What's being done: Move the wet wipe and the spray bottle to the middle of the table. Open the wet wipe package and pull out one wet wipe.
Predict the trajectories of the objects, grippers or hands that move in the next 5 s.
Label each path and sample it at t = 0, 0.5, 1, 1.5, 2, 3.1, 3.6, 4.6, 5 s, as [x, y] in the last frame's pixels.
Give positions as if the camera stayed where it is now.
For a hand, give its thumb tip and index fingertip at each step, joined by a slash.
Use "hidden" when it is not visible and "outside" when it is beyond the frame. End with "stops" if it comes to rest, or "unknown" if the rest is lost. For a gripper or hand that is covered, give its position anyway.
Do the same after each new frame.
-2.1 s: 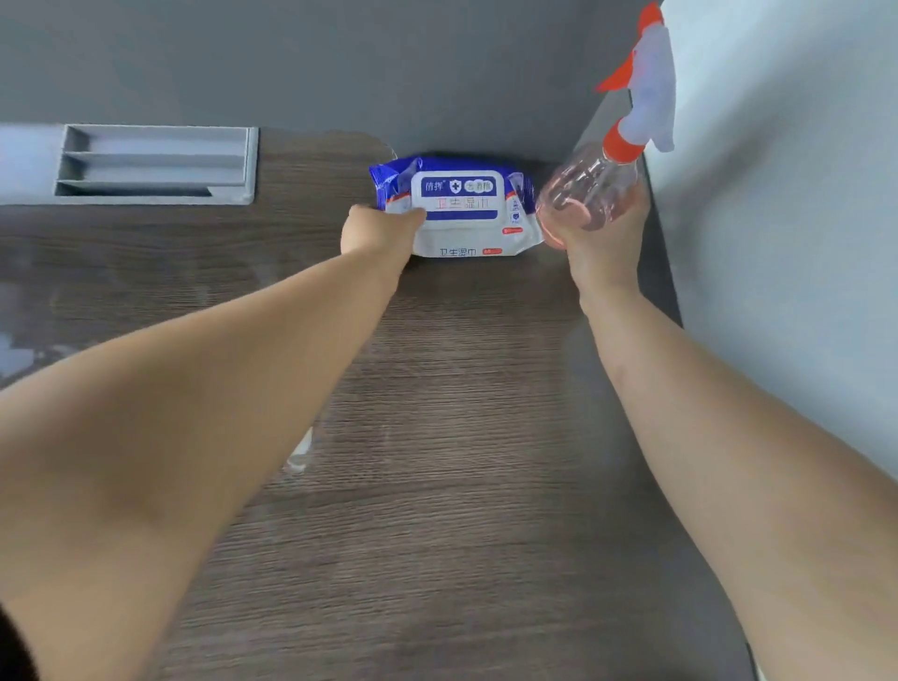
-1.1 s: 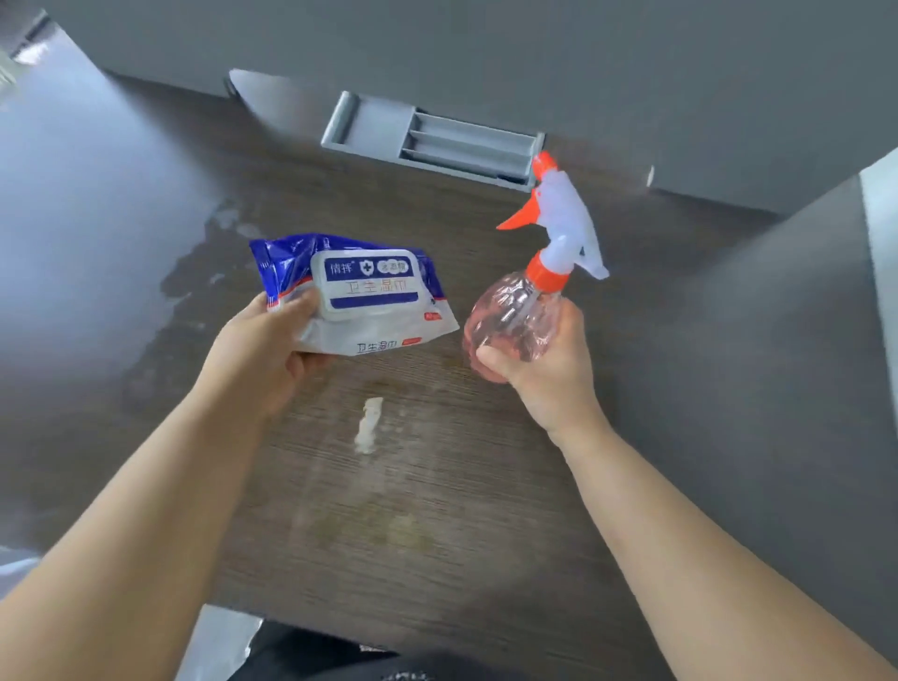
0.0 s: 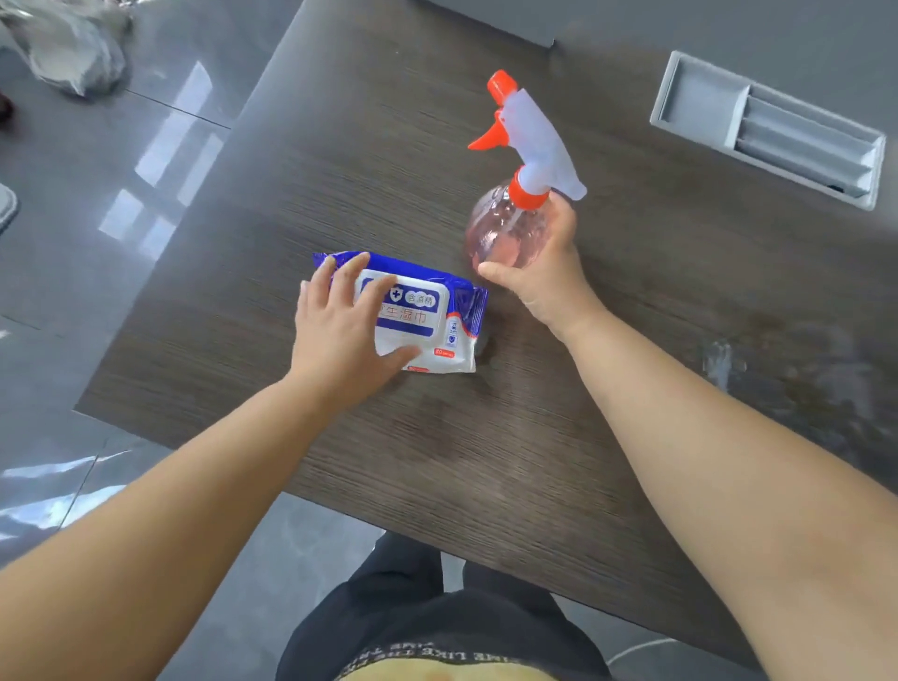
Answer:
blue and white wet wipe package: [401, 315] [401, 305] [407, 307] [399, 315] [401, 319] [401, 321] [395, 331] [389, 323] [384, 323]
pink spray bottle with orange trigger: [511, 220] [493, 207] stops
left hand: [412, 346]/[385, 272] [442, 337]/[408, 264] [419, 314]/[415, 268] [324, 223]/[333, 219] [388, 347]/[383, 314] [399, 349]/[393, 324] [365, 316]/[372, 320] [366, 309]/[366, 316] [366, 309]/[369, 315]
right hand: [471, 270]/[537, 202] [472, 282]/[526, 235] [442, 338]/[454, 288] [437, 328]/[460, 306] [417, 307]/[421, 283] [399, 298]/[422, 295] [420, 307]/[408, 299] [395, 301]/[401, 292] [403, 320]/[404, 304]

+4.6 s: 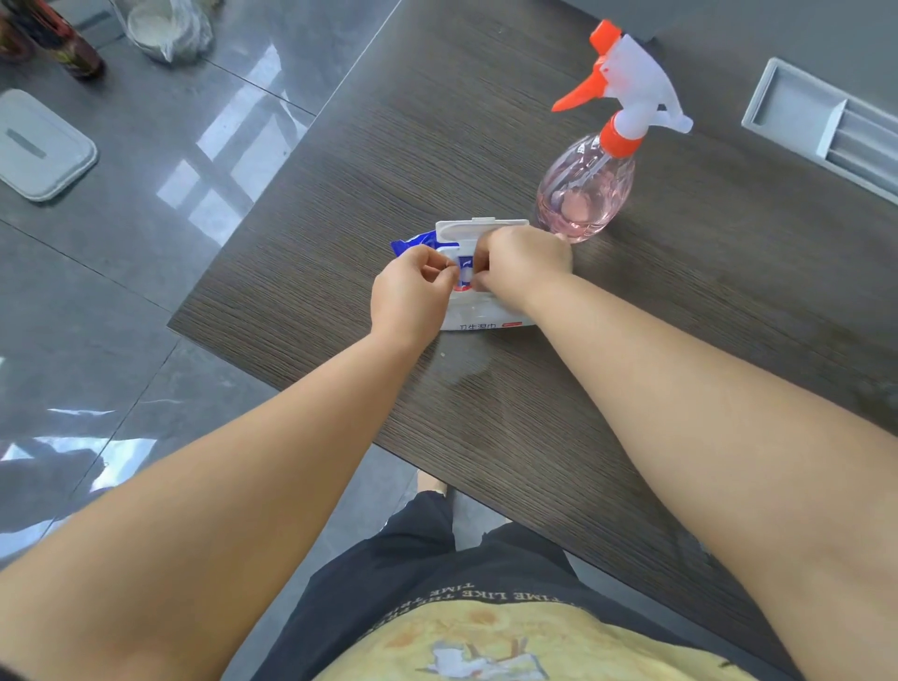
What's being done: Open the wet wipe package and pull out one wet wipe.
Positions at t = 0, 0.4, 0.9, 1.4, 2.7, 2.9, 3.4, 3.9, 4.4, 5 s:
blue and white wet wipe package: [467, 284] [464, 282] [471, 277] [466, 280] [489, 273] [489, 274] [484, 271] [486, 275] [492, 280] [491, 286]
left hand: [451, 265]/[450, 271] [452, 264]/[454, 271] [452, 254]/[457, 258] [449, 258]/[455, 262] [469, 253]/[475, 237] [490, 249]/[474, 248] [471, 247]/[479, 252] [468, 254]/[489, 252] [472, 261]/[483, 252] [470, 263]/[489, 260]
right hand: [475, 264]/[479, 258] [480, 284]/[485, 267] [498, 255]/[485, 247] [466, 257]/[480, 250] [521, 247]/[499, 228] [512, 233]/[504, 226] [501, 227]/[510, 230] [503, 231]/[497, 234] [509, 241]/[507, 229] [481, 271]/[531, 268]

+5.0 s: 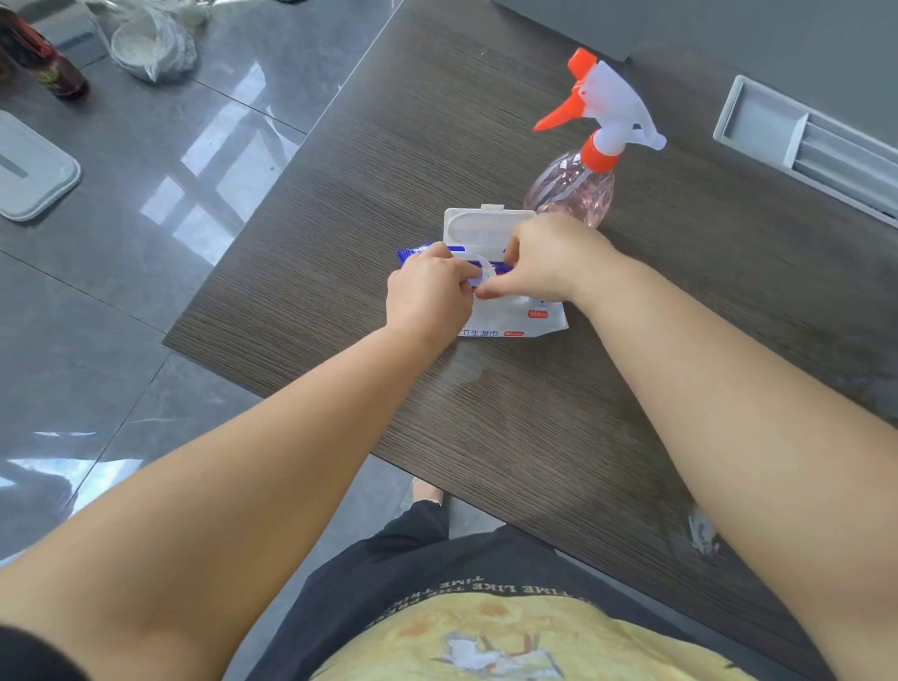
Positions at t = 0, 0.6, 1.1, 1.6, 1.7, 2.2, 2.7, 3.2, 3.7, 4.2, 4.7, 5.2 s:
white wet wipe sheet: [485, 272] [485, 227] [503, 241] [516, 266] [513, 270] [532, 289] [530, 285] [572, 318] [566, 390] [560, 415] [557, 414] [516, 398]
left hand: [460, 274]/[478, 271] [502, 262]/[474, 287] [507, 244]/[506, 253] [503, 268]/[504, 266] [490, 267]/[493, 266] [518, 278]/[517, 264] [484, 279]/[510, 260] [521, 314]/[522, 299] [486, 374]/[493, 367] [477, 392]/[497, 368] [503, 435]/[493, 376] [463, 420]/[457, 340]
right hand: [471, 282]/[520, 278] [489, 202]/[488, 221] [512, 242]/[504, 227] [526, 252]/[516, 238] [527, 253]/[521, 243] [539, 279]/[524, 257] [560, 268]/[587, 256] [621, 314]/[645, 290] [638, 380]/[664, 370] [625, 408]/[636, 387] [631, 419]/[649, 379] [584, 412]/[591, 367]

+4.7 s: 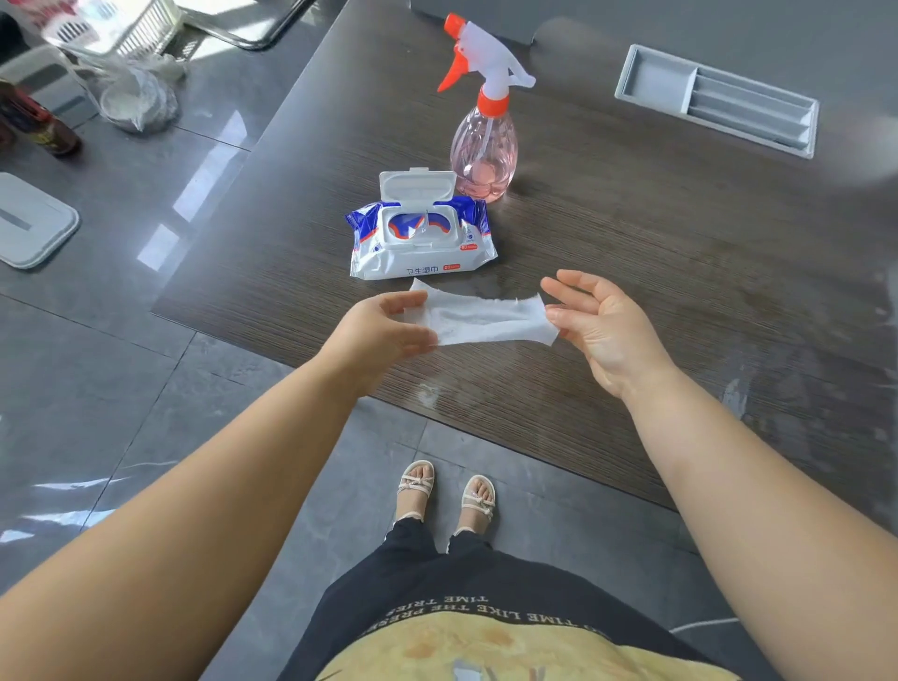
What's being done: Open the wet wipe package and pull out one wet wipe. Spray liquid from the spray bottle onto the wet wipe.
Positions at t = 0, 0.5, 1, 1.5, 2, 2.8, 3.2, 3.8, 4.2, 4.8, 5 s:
blue and white wet wipe package: [421, 239] [421, 239] [421, 239] [421, 239] [422, 237] [426, 234] [417, 210] stops
pink spray bottle with orange trigger: [485, 149] [485, 149] [485, 149] [485, 149] [485, 149] [485, 149] [491, 141] [529, 174] [546, 272] [505, 465] [502, 468]
white wet wipe sheet: [483, 317] [455, 318] [437, 331] stops
left hand: [438, 338]/[429, 297] [411, 343]/[402, 278] [407, 351]/[389, 301] [391, 306]/[383, 268] [392, 253]/[401, 233] [417, 269]/[423, 226] [401, 223]/[415, 189] [406, 222]/[410, 184] [396, 236]/[390, 215] [386, 355]/[390, 330] [385, 358]/[389, 335]
right hand: [546, 315]/[554, 277] [513, 322]/[515, 284] [474, 350]/[477, 303] [458, 289]/[464, 246] [457, 197]/[449, 185] [481, 167]/[517, 146] [479, 114]/[503, 99] [522, 129]/[538, 94] [520, 184]/[514, 154] [433, 382]/[428, 369] [441, 376]/[432, 347]

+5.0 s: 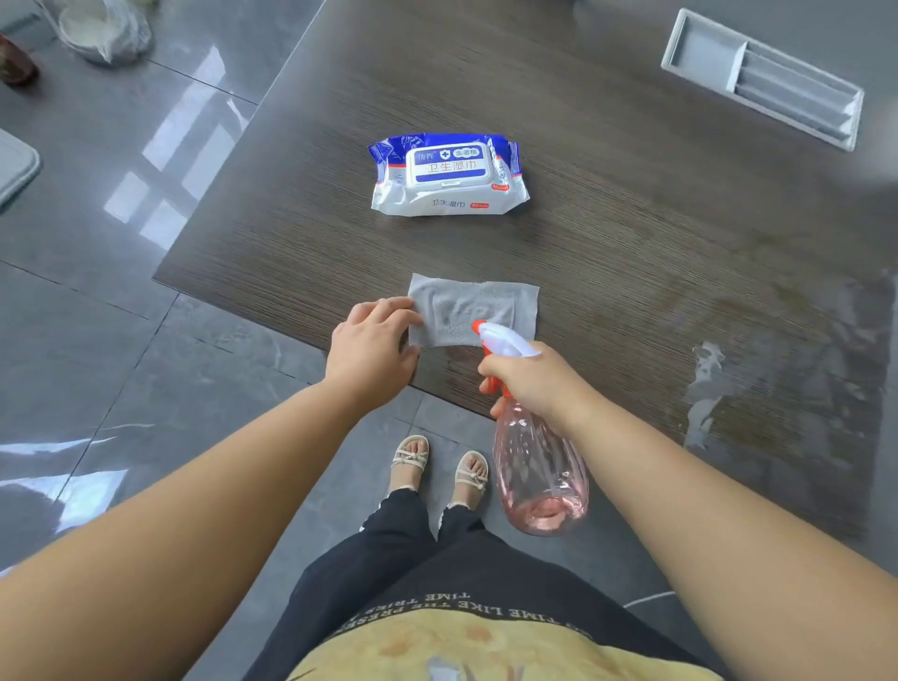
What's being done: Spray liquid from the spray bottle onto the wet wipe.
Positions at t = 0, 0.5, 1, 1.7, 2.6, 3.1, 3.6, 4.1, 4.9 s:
pink spray bottle with orange trigger: [537, 461] [574, 460] [574, 468] [547, 427] [597, 439] [597, 280] [586, 166] [560, 132] [559, 129]
left hand: [415, 342]/[418, 316] [421, 347]/[422, 313] [411, 344]/[419, 309] [389, 338]/[420, 306] [404, 310]/[413, 285] [436, 267]/[402, 244] [443, 272]/[400, 244] [454, 272]/[400, 248] [421, 279]/[405, 246]
right hand: [480, 365]/[467, 332] [526, 362]/[518, 324] [499, 376]/[492, 355] [478, 346]/[477, 334] [519, 353]/[507, 329] [603, 149]/[621, 114] [569, 95]/[637, 56] [526, 130]/[581, 104] [472, 340]/[473, 304]

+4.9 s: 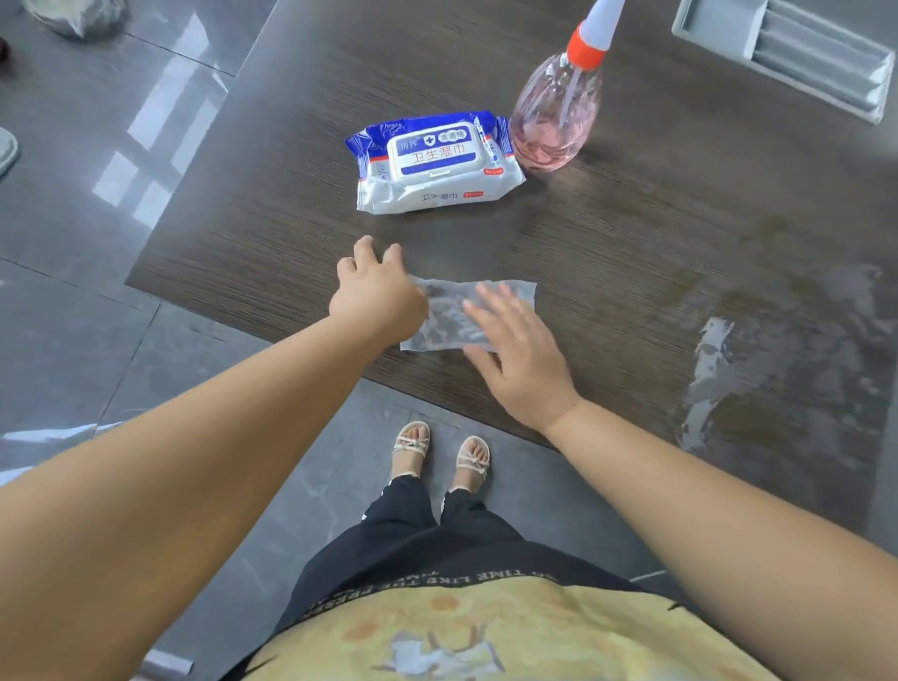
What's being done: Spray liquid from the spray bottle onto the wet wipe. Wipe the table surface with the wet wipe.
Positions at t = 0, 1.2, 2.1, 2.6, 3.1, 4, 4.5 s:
white wet wipe sheet: [464, 315] [433, 312] [562, 361] [600, 359] [619, 331] [593, 283] [624, 238]
left hand: [410, 279]/[393, 242] [392, 299]/[387, 263] [527, 352]/[534, 306] [529, 333]/[535, 290] [520, 329]/[533, 293] [513, 334]/[531, 298] [545, 324]/[506, 234]
right hand: [466, 343]/[466, 303] [393, 353]/[415, 298] [510, 389]/[532, 341] [563, 403]/[567, 340] [590, 378]/[581, 318] [557, 320]/[567, 264] [586, 274]/[586, 225]

